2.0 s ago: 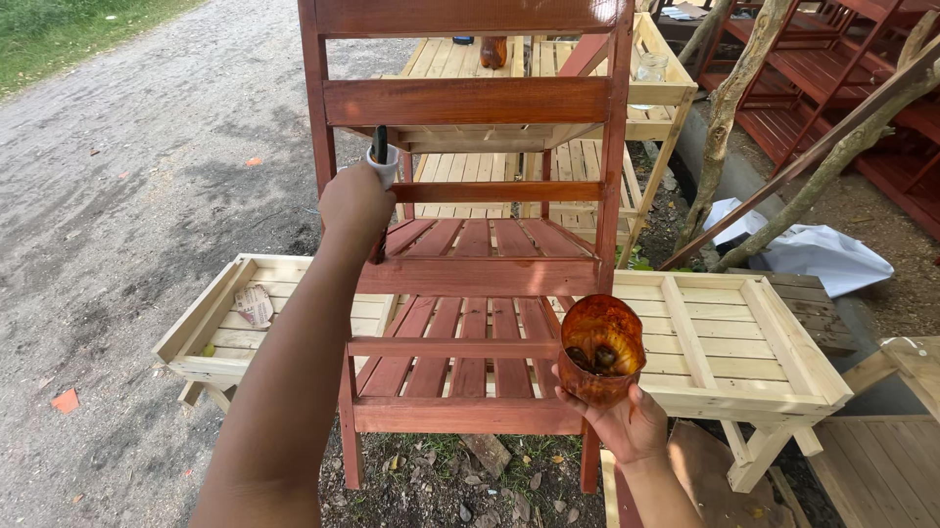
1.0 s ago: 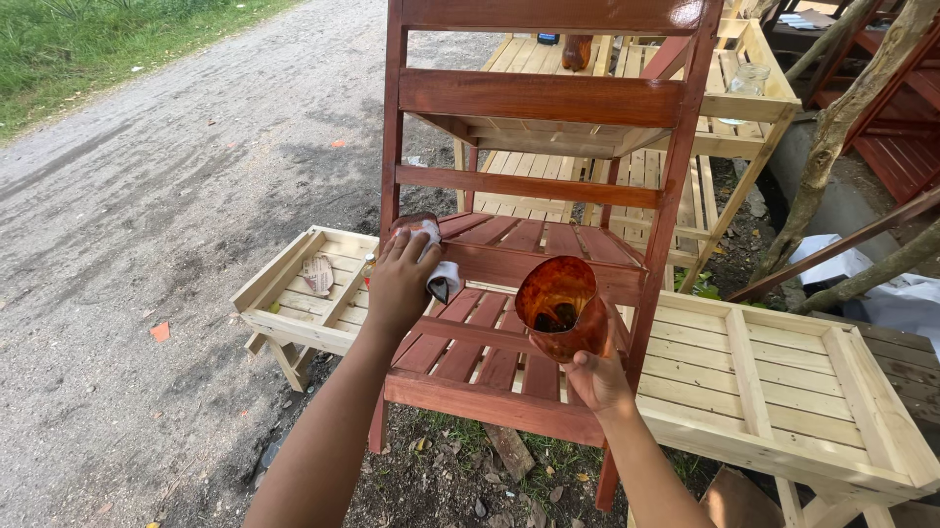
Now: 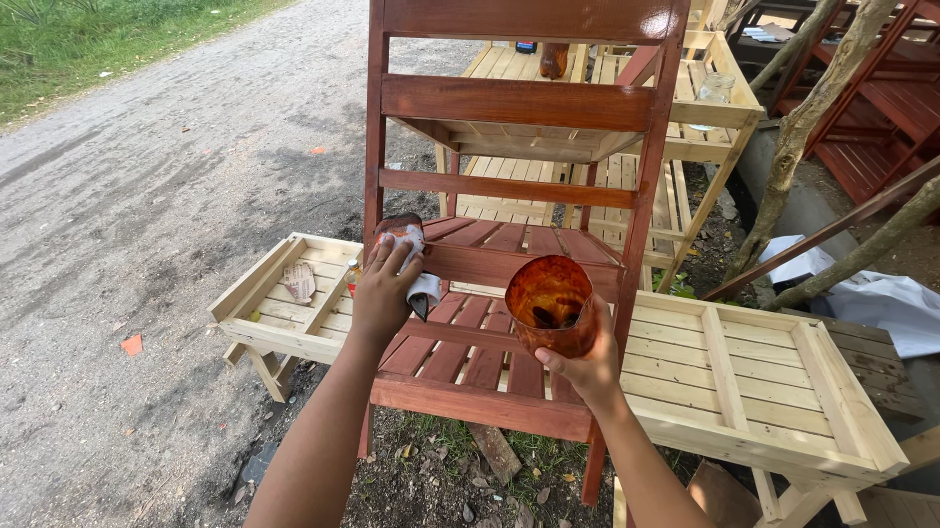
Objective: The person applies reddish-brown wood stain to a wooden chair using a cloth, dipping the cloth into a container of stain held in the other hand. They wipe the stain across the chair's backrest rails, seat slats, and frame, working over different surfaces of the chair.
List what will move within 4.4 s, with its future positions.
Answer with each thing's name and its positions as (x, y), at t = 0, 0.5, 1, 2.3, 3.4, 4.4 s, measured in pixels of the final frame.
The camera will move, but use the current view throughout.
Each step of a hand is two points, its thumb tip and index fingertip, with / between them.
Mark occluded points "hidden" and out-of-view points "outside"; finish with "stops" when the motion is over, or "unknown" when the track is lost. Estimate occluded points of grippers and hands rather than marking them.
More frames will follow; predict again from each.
brush wrapped in a stained black-and-white cloth: (410, 267) (416, 266) (412, 228) (405, 193) (415, 199) (430, 215)
amber plastic stain container: (554, 307) (537, 319) (526, 318) (526, 317) (528, 316) (530, 325)
left hand: (419, 282)/(420, 257) (418, 281)/(425, 259) (425, 237)/(420, 223) (404, 193)/(403, 187) (420, 201)/(410, 192) (425, 221)/(420, 214)
right hand: (541, 356)/(574, 292) (513, 353)/(568, 300) (505, 353)/(556, 300) (507, 349)/(556, 297) (511, 349)/(560, 298) (514, 354)/(562, 304)

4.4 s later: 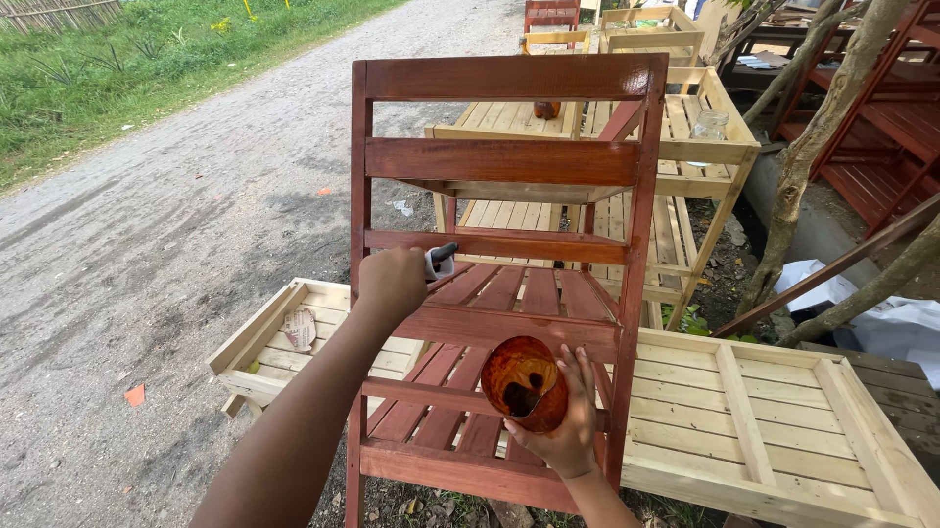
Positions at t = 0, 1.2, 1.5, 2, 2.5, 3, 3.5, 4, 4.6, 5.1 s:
brush wrapped in a stained black-and-white cloth: (423, 270) (429, 268) (398, 262) (541, 289) (649, 306) (482, 283) (478, 279) (585, 275) (513, 344) (646, 479)
amber plastic stain container: (526, 384) (547, 394) (552, 396) (553, 408) (556, 402) (559, 402) (560, 386) (635, 397) (633, 434) (649, 489)
left hand: (418, 276)/(413, 269) (434, 283)/(434, 266) (407, 277)/(406, 261) (544, 309)/(548, 287) (650, 330)/(659, 300) (482, 306)/(490, 283) (481, 297)/(479, 273) (600, 292)/(591, 264) (508, 341)/(514, 331) (639, 486)/(639, 466)
right hand: (509, 417)/(557, 362) (526, 428)/(586, 368) (532, 429)/(592, 368) (534, 439)/(594, 382) (535, 436)/(599, 377) (537, 436)/(598, 376) (542, 424)/(597, 359) (620, 436)/(658, 381) (601, 477)/(665, 420) (594, 515)/(672, 453)

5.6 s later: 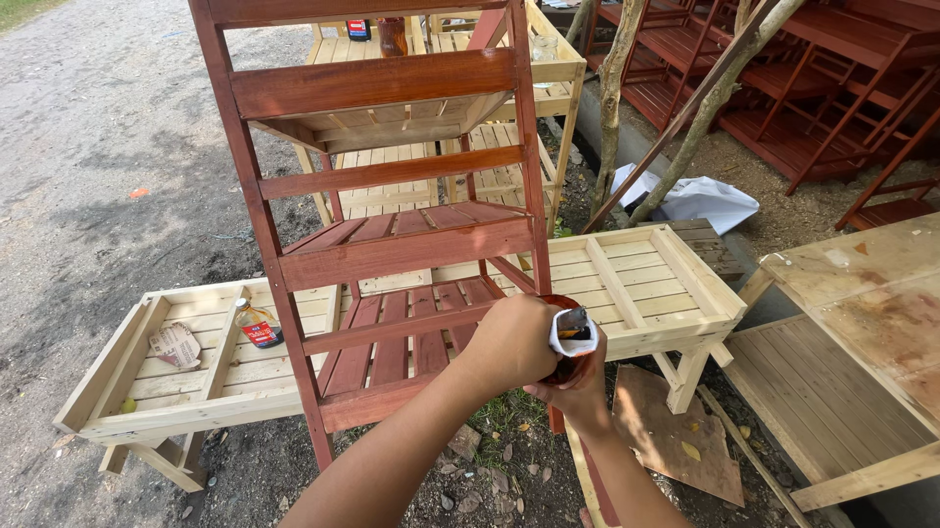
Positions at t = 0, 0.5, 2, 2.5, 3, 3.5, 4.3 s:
brush wrapped in a stained black-and-white cloth: (567, 342) (528, 322) (481, 285) (283, 301) (300, 295) (528, 272) (418, 289)
amber plastic stain container: (566, 352) (540, 347) (579, 324) (527, 325) (545, 326) (599, 332) (598, 337)
left hand: (559, 349)/(553, 339) (537, 330)/(528, 313) (488, 296)/(487, 284) (314, 298)/(283, 292) (337, 291)/(298, 282) (542, 288)/(532, 259) (429, 291)/(415, 286)
right hand: (529, 385)/(574, 321) (514, 380)/(546, 318) (567, 357)/(587, 307) (522, 361)/(533, 307) (538, 361)/(552, 311) (589, 362)/(607, 317) (589, 367)/(606, 321)

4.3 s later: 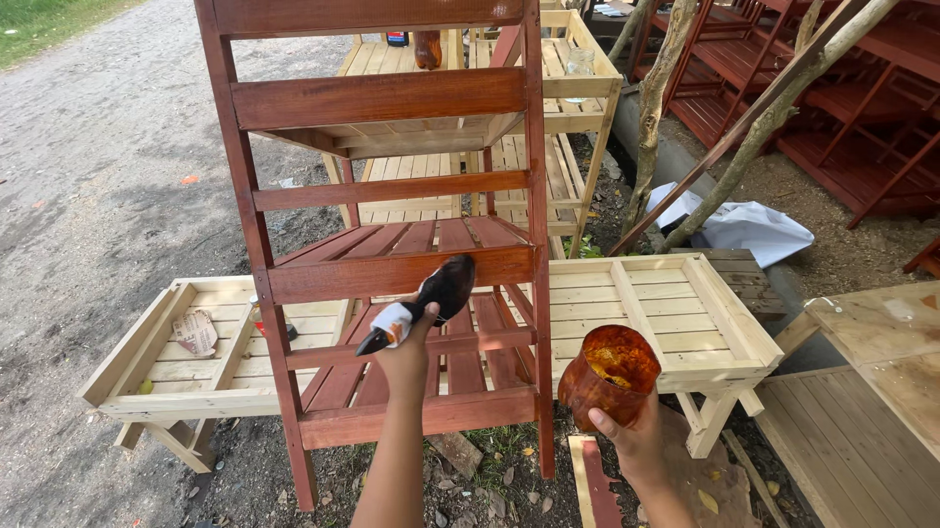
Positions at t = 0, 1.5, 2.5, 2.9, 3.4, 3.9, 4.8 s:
brush wrapped in a stained black-and-white cloth: (423, 305) (488, 321) (499, 287) (499, 286) (501, 291) (516, 301) (522, 296)
amber plastic stain container: (608, 378) (555, 446) (554, 425) stops
left hand: (434, 308)/(420, 302) (483, 313)/(487, 313) (507, 280)/(505, 283) (513, 276)/(505, 282) (514, 287)/(510, 294) (524, 291)/(519, 289) (530, 290)/(522, 290)
right hand: (593, 411)/(619, 360) (545, 487)/(563, 432) (541, 467)/(561, 411) (539, 468)/(555, 414) (542, 472)/(555, 419) (546, 470)/(558, 418) (548, 470)/(563, 417)

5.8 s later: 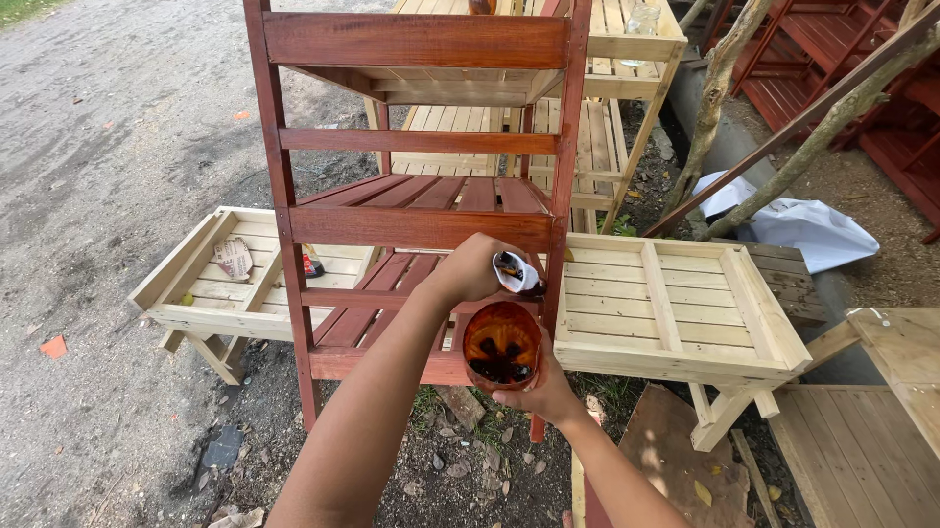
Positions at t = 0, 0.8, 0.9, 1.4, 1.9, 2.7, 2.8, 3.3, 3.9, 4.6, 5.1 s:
brush wrapped in a stained black-and-white cloth: (519, 276) (406, 274) (360, 269) (474, 273) (372, 268) (378, 262) (352, 267) (353, 256) (354, 264) (348, 254) (346, 260)
amber plastic stain container: (502, 346) (485, 347) (486, 346) (491, 337) (495, 332) (499, 312) (502, 310) (499, 304) (495, 305) stops
left hand: (512, 282)/(527, 267) (391, 279)/(406, 261) (352, 276)/(365, 258) (460, 279)/(477, 264) (368, 274)/(376, 257) (384, 258)/(382, 258) (376, 265)/(374, 265) (371, 268)/(361, 250) (373, 273)/(362, 255) (369, 251)/(359, 246) (369, 257)/(362, 254)
right hand: (495, 399)/(518, 318) (484, 395)/(506, 313) (486, 394)/(509, 313) (484, 384)/(508, 307) (490, 378)/(514, 304) (485, 355)/(515, 292) (485, 353)/(514, 293) (486, 348)/(514, 288) (481, 345)/(510, 287) (481, 352)/(508, 292) (479, 354)/(509, 289)

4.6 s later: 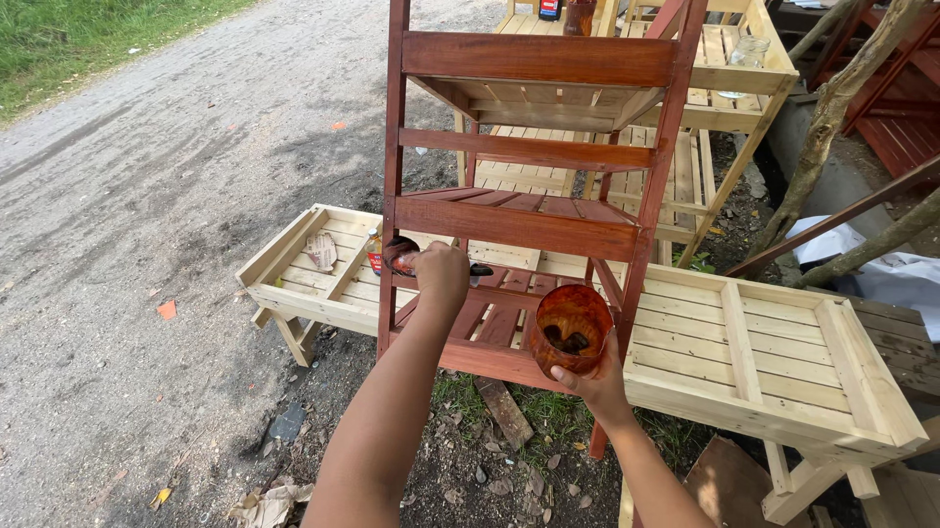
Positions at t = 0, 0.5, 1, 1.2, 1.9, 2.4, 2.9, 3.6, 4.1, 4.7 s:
brush wrapped in a stained black-and-white cloth: (430, 263) (429, 268) (429, 245) (423, 226) (537, 259) (401, 249) (528, 251) (547, 274) (549, 356) (628, 441)
amber plastic stain container: (570, 331) (569, 332) (570, 334) (571, 335) (574, 339) (587, 342) (591, 428) (581, 417) (582, 410) (622, 420)
left hand: (450, 261)/(441, 255) (449, 267)/(443, 264) (437, 237)/(425, 240) (439, 226)/(419, 225) (540, 260)/(531, 254) (410, 250)/(396, 242) (529, 256)/(524, 249) (558, 275)/(548, 269) (552, 375)/(544, 351) (617, 447)/(624, 431)
right hand: (555, 371)/(585, 315) (552, 373)/(586, 312) (553, 375)/(584, 318) (554, 376)/(586, 320) (556, 381)/(589, 324) (571, 384)/(600, 328) (582, 474)/(609, 407) (573, 458)/(600, 397) (565, 456)/(598, 383) (584, 476)/(600, 423)

